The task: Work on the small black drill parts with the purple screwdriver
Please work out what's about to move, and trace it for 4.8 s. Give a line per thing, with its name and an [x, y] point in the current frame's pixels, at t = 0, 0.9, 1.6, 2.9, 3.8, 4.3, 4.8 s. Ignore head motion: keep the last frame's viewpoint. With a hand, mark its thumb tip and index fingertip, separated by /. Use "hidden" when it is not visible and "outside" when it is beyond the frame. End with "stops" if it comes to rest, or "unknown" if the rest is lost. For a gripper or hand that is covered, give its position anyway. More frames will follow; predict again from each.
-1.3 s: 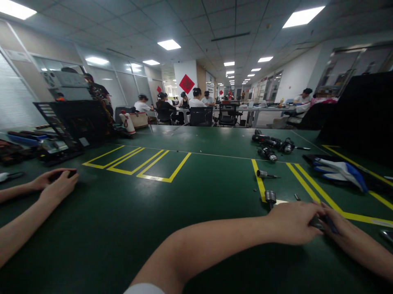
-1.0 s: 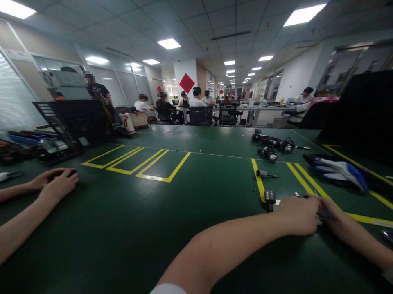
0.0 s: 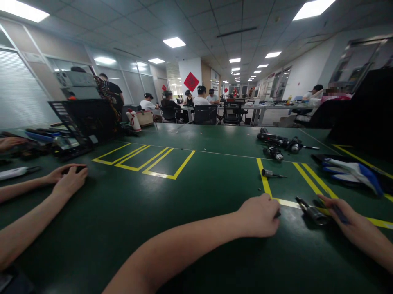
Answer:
purple screwdriver: [338, 213] [290, 209] [249, 230] [252, 207] [250, 206] [247, 203] [254, 208]
black cylindrical drill part with silver rim: [278, 213] [225, 218] [225, 213] [222, 206] [222, 205] [220, 204] [219, 203]
left hand: [282, 224]/[280, 214] [222, 223]/[235, 211] [220, 216]/[231, 203] [219, 208]/[226, 200] [219, 208]/[225, 199] [218, 206]/[225, 199] [216, 205]/[224, 197]
right hand: [328, 209]/[322, 205] [283, 206]/[274, 197] [244, 234]/[240, 226] [240, 204]/[236, 210] [237, 202]/[232, 205] [238, 200]/[234, 203] [243, 205]/[239, 211]

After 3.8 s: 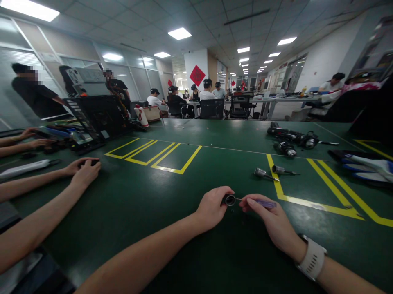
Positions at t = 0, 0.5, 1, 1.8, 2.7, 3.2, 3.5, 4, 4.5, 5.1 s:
purple screwdriver: [261, 203] [258, 200] [265, 205] [226, 201] [257, 191] [256, 193] [259, 197] [244, 213] [242, 216] [257, 198]
black cylindrical drill part with silver rim: [230, 200] [228, 199] [227, 198] [203, 178] [220, 188] [222, 189] [221, 189] [222, 192] [222, 193] [224, 197]
left hand: [228, 203]/[234, 194] [226, 201]/[233, 194] [224, 200]/[233, 193] [211, 183]/[206, 173] [221, 191]/[221, 180] [224, 193]/[222, 180] [223, 192]/[222, 181] [225, 195]/[223, 184] [225, 195]/[222, 187] [221, 198]/[224, 189]
right hand: [247, 199]/[241, 201] [248, 196]/[244, 199] [253, 201]/[249, 207] [222, 210]/[219, 203] [245, 185]/[244, 195] [243, 187]/[244, 199] [247, 193]/[240, 197] [234, 210]/[226, 207] [232, 213]/[225, 212] [244, 191]/[243, 204]

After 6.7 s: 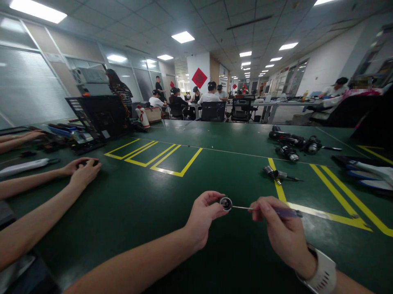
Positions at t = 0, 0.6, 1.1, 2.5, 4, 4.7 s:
purple screwdriver: [275, 212] [259, 228] [265, 217] [261, 206] [269, 207] [250, 198]
black cylindrical drill part with silver rim: [225, 204] [229, 208] [226, 208] [227, 207] [220, 201] [213, 191]
left hand: [224, 206]/[223, 196] [229, 209]/[226, 201] [228, 210]/[223, 200] [229, 211]/[225, 199] [220, 200]/[220, 196] [212, 192]/[212, 182]
right hand: [259, 203]/[254, 213] [245, 221]/[243, 230] [248, 210]/[246, 222] [248, 198]/[246, 207] [252, 202]/[249, 205] [239, 194]/[238, 198]

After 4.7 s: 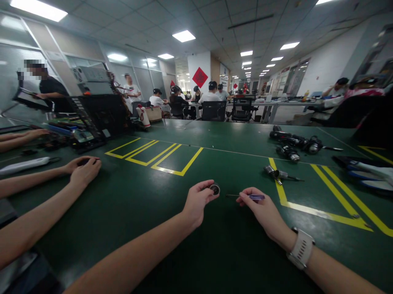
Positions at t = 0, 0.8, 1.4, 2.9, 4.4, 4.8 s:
purple screwdriver: [251, 197] [264, 205] [255, 216] [249, 232] [264, 210] [270, 196]
black cylindrical drill part with silver rim: [214, 190] [220, 193] [225, 202] [223, 203] [221, 194] [227, 185]
left hand: [213, 191]/[213, 181] [221, 197]/[220, 184] [227, 202]/[227, 193] [225, 202]/[226, 195] [227, 203]/[225, 185] [237, 192]/[231, 184]
right hand: [240, 193]/[239, 197] [249, 200]/[247, 207] [241, 213]/[236, 213] [240, 227]/[234, 229] [249, 205]/[246, 210] [256, 190]/[255, 193]

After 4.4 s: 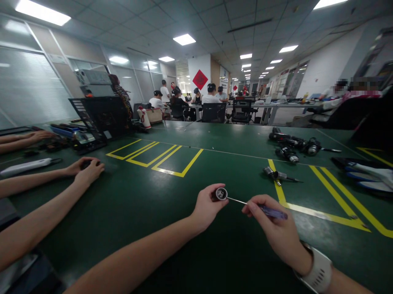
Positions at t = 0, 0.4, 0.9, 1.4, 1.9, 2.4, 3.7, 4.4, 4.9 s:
purple screwdriver: [263, 210] [269, 196] [267, 206] [261, 214] [257, 208] [256, 207] [256, 208] [256, 208] [259, 210]
black cylindrical drill part with silver rim: [221, 194] [227, 186] [228, 191] [232, 195] stops
left hand: [228, 203]/[225, 186] [237, 193]/[231, 185] [242, 195]/[235, 193] [242, 197]/[236, 198] [242, 197]/[236, 199] [241, 196]/[235, 198] stops
right hand: [248, 205]/[246, 210] [256, 190]/[255, 194] [257, 195]/[253, 202] [251, 205]/[247, 215] [254, 199]/[250, 208] [254, 197]/[252, 206] [252, 199]/[249, 207] stops

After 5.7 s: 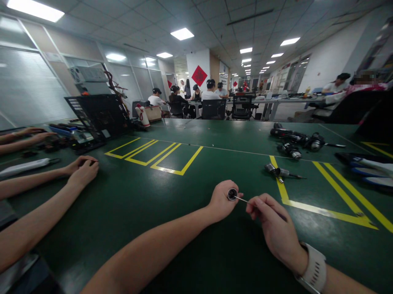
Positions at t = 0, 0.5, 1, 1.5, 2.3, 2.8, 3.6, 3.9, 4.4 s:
purple screwdriver: [260, 208] [263, 209] [264, 210] [262, 208] [262, 210] [258, 207] [268, 213] [266, 216] [272, 208]
left hand: [242, 195]/[237, 197] [241, 195]/[237, 197] [239, 195]/[236, 197] [242, 196]/[237, 197] [239, 194]/[235, 196] [244, 197]/[237, 198] [248, 201]/[240, 199] [247, 204]/[240, 200] [248, 206]/[241, 203]
right hand: [255, 198]/[251, 208] [255, 198]/[251, 208] [254, 200]/[250, 211] [255, 197]/[253, 205] [254, 197]/[251, 208] [256, 196]/[253, 206] [250, 202]/[247, 210] [250, 207]/[246, 211] [255, 199]/[250, 202]

